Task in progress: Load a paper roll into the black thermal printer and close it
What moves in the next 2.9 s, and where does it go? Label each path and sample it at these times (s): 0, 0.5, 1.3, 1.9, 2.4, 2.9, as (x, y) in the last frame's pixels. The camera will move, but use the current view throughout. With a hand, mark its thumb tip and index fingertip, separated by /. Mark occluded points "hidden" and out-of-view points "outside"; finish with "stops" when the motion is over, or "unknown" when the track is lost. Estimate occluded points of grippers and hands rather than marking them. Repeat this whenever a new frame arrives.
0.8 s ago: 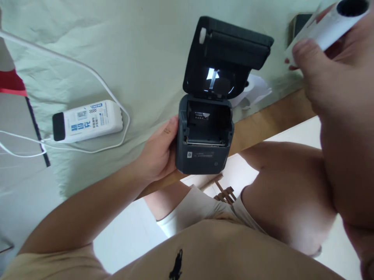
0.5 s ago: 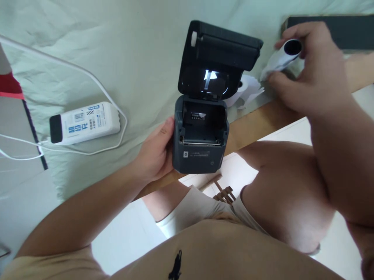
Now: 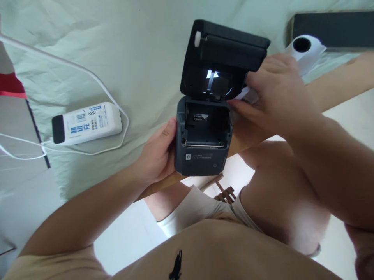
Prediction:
small white paper roll: (248, 94) (233, 107) (202, 132) (203, 134) (205, 155) (201, 153)
left hand: (179, 114)/(198, 119) (179, 112)/(196, 118) (189, 130)/(198, 122) (202, 154)/(197, 120) (200, 160)/(194, 120) (197, 137)/(196, 119)

